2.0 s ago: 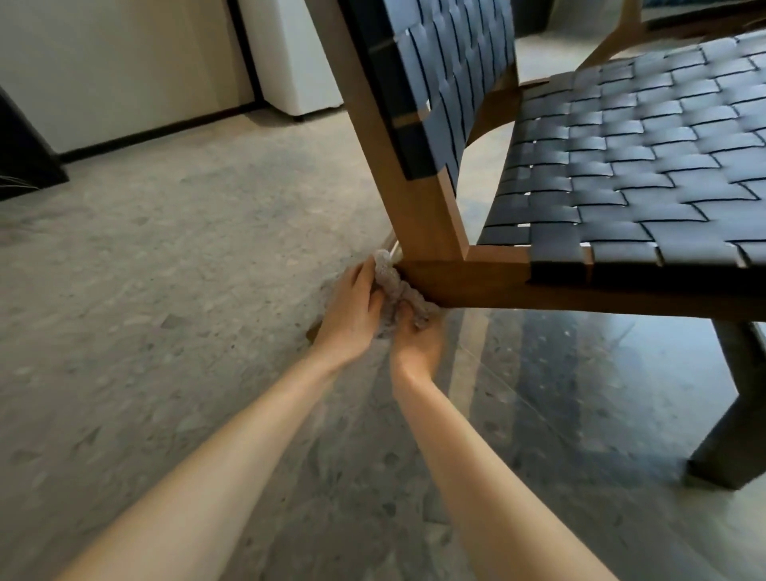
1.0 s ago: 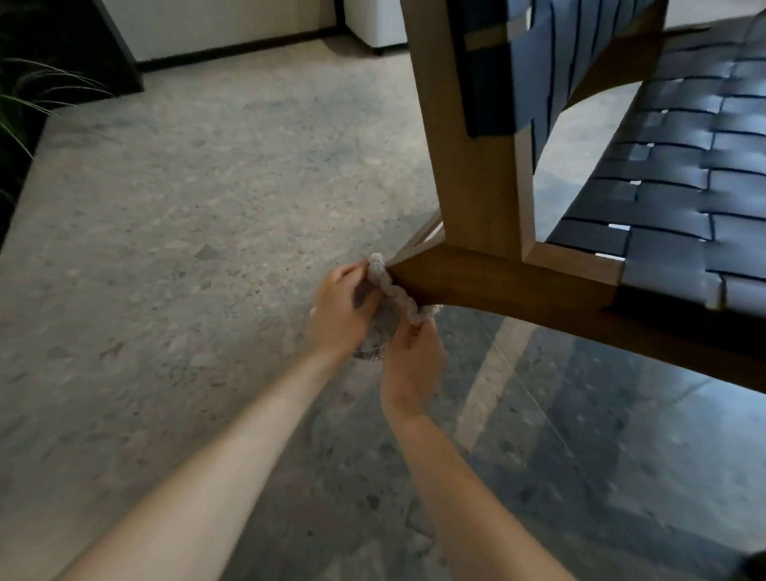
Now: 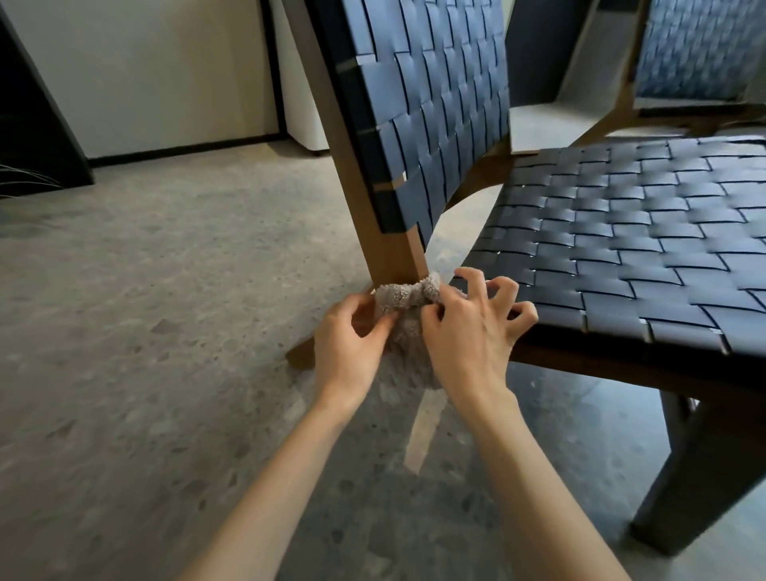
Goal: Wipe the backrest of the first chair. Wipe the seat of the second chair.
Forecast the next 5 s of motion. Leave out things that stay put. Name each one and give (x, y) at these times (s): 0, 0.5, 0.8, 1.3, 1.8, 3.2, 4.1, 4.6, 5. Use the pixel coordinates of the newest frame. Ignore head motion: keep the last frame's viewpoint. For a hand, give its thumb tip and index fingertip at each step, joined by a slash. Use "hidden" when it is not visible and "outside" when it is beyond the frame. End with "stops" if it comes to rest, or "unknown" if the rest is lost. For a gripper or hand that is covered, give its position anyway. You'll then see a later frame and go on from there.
gray fluffy cleaning cloth: (407, 311) (383, 327) (305, 317) (161, 165) hidden outside outside outside outside
left hand: (396, 309)/(387, 301) (355, 323)/(354, 306) (287, 315)/(285, 309) (130, 178)/(134, 144) unknown
right hand: (440, 300)/(435, 293) (403, 333)/(406, 305) (316, 321)/(320, 292) (189, 165)/(168, 118) unknown

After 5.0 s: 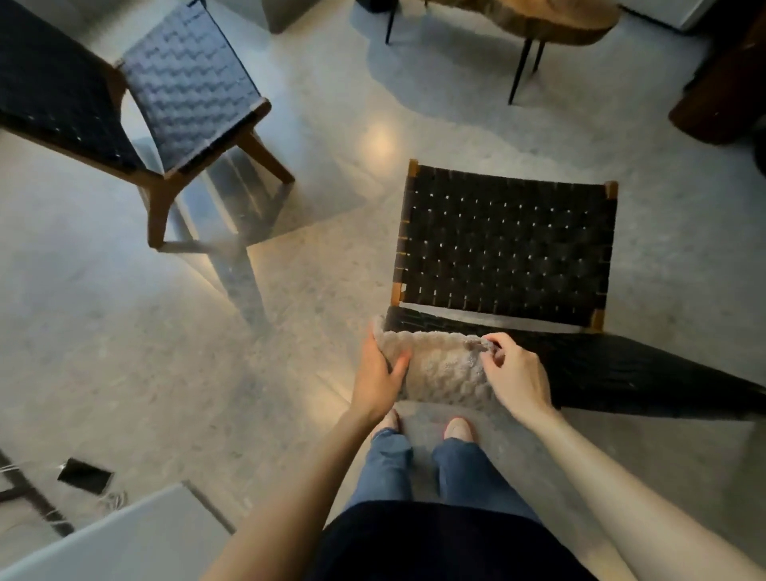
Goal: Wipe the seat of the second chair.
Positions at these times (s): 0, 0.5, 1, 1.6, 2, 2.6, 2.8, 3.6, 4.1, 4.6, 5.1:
gray fluffy cleaning cloth: (439, 364) (427, 360) (428, 359) (448, 365) (573, 389) (763, 404) (757, 404) (754, 401) (749, 408) outside (729, 496)
left hand: (412, 347)/(385, 316) (407, 354)/(410, 332) (400, 361)/(398, 331) (448, 374)/(439, 337) (582, 400)/(559, 367) (762, 409)/(734, 365) (733, 407)/(738, 368) (733, 423)/(749, 393) (727, 414)/(731, 383) (731, 413)/(750, 391) (673, 496)/(693, 448)
right hand: (484, 349)/(485, 336) (434, 384)/(435, 340) (443, 395)/(439, 347) (459, 389)/(462, 347) (592, 412)/(586, 368) outside outside outside outside outside (744, 509)/outside

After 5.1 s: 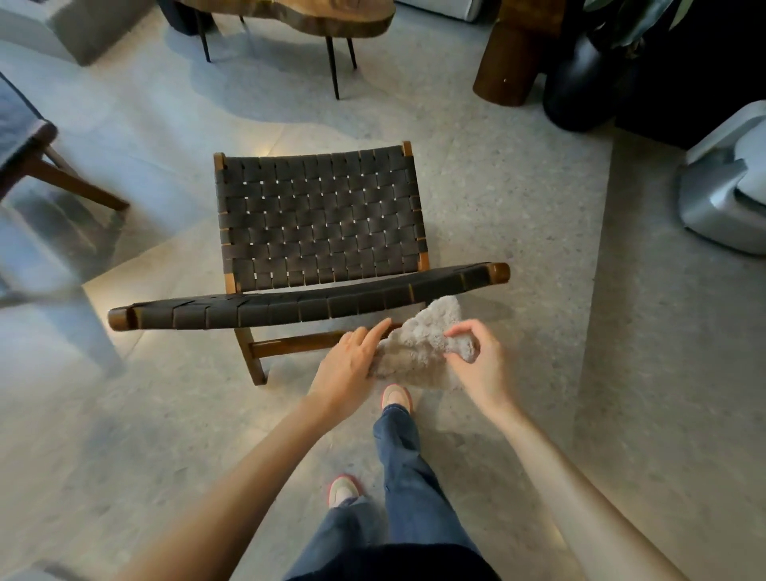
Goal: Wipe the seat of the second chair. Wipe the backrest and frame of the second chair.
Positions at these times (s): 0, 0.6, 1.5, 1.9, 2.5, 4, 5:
gray fluffy cleaning cloth: (421, 344) (336, 437) (389, 404) (381, 348) (377, 340) (437, 296) (410, 284)
left hand: (385, 361)/(390, 314) (330, 466)/(311, 433) (368, 399)/(367, 387) (369, 344)/(363, 342) (373, 345)/(377, 334) (353, 317)/(367, 303) (352, 313)/(365, 302)
right hand: (442, 354)/(444, 336) (346, 448)/(359, 425) (405, 403)/(411, 400) (390, 335)/(392, 343) (391, 331)/(374, 331) (429, 298)/(425, 298) (411, 293)/(402, 280)

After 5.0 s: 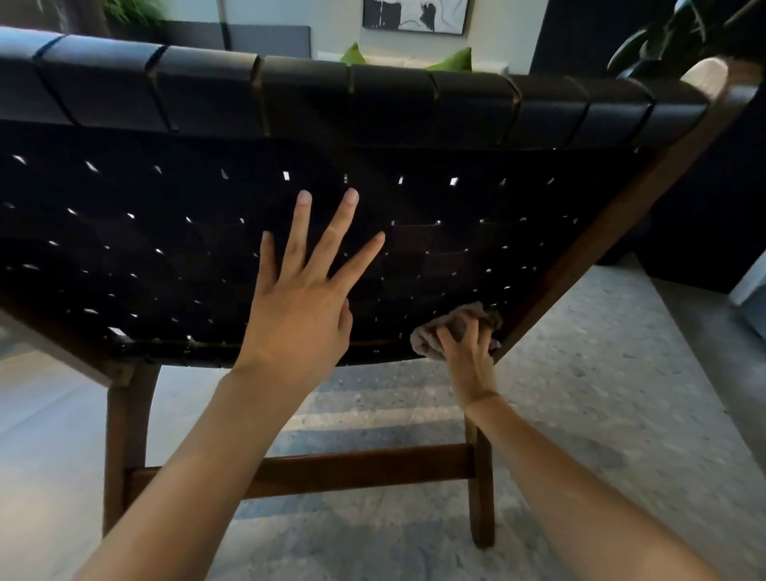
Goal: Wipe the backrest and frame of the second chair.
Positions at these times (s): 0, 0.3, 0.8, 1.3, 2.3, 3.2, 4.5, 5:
gray fluffy cleaning cloth: (454, 331) (452, 333) (447, 201) (413, 305) (368, 208) (349, 340) (297, 340) (211, 306)
left hand: (342, 294)/(377, 221) (337, 293)/(375, 217) (270, 310)/(299, 219) (260, 290)/(278, 201) (224, 321)/(239, 227) (216, 293)/(226, 207) (137, 303)/(129, 213) (80, 316)/(26, 212)
right hand: (457, 351)/(440, 322) (463, 352)/(443, 321) (438, 236)/(431, 162) (410, 330)/(401, 288) (370, 201)/(349, 169) (365, 369)/(335, 337) (301, 354)/(270, 328) (223, 326)/(168, 290)

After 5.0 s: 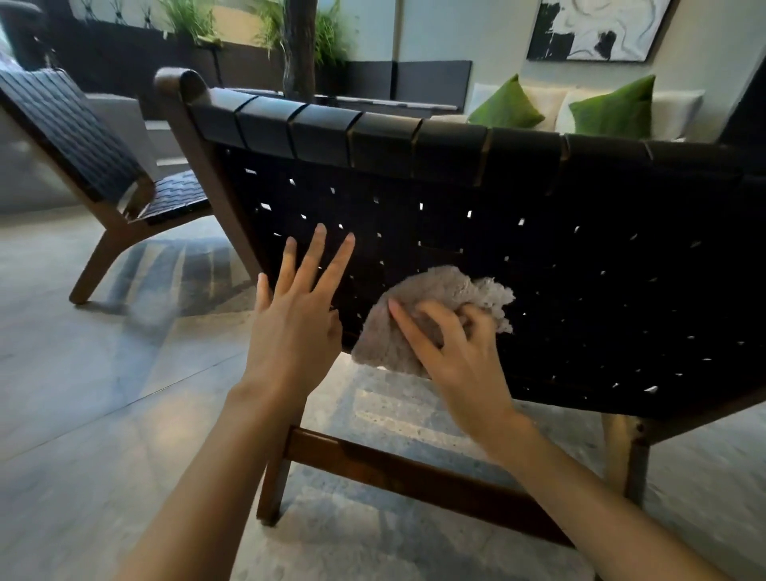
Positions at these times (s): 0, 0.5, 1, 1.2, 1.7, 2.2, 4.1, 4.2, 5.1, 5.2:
gray fluffy cleaning cloth: (429, 316) (403, 242) (403, 338) (402, 351) (375, 232) (355, 290) hidden (331, 332) (325, 336) (322, 333)
left hand: (338, 304)/(341, 228) (268, 332)/(249, 249) (274, 301)/(231, 235) (266, 292)/(210, 229) (260, 260)/(217, 216) (257, 264)/(218, 221) unknown
right hand: (431, 334)/(404, 297) (414, 264)/(382, 213) (407, 359)/(385, 328) (403, 364)/(381, 332) (387, 245)/(356, 194) (364, 298)/(334, 261) unknown

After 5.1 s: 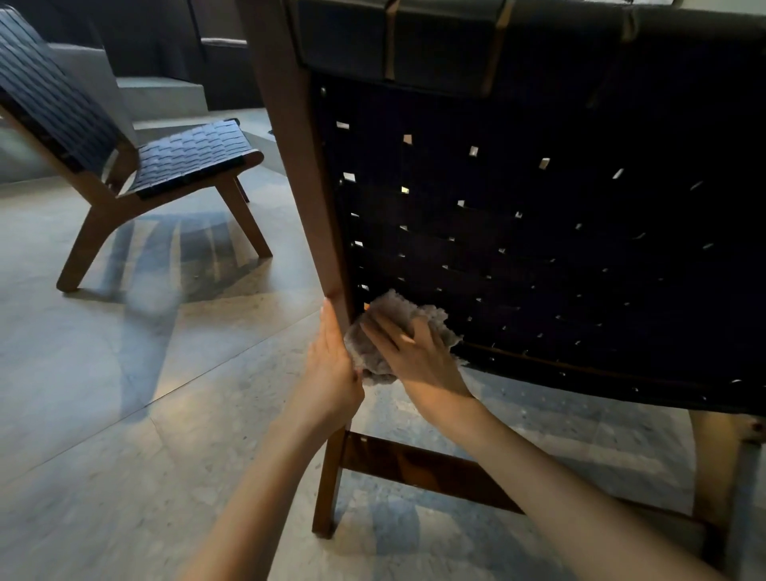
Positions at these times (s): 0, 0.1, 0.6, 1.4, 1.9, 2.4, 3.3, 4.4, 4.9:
gray fluffy cleaning cloth: (399, 337) (391, 332) (398, 344) (561, 393) (715, 421) (756, 425) outside outside (720, 427)
left hand: (363, 365)/(331, 286) (356, 364)/(325, 286) (359, 360)/(318, 286) (505, 407)/(513, 347) (579, 414)/(609, 366) (597, 406)/(619, 357) (663, 424)/(681, 376) (622, 420)/(651, 376) (604, 429)/(623, 379)
right hand: (386, 344)/(376, 337) (380, 337)/(363, 311) (392, 359)/(371, 318) (565, 416)/(542, 356) (714, 444)/(691, 382) (748, 458)/(749, 388) outside outside (731, 464)/(731, 408)

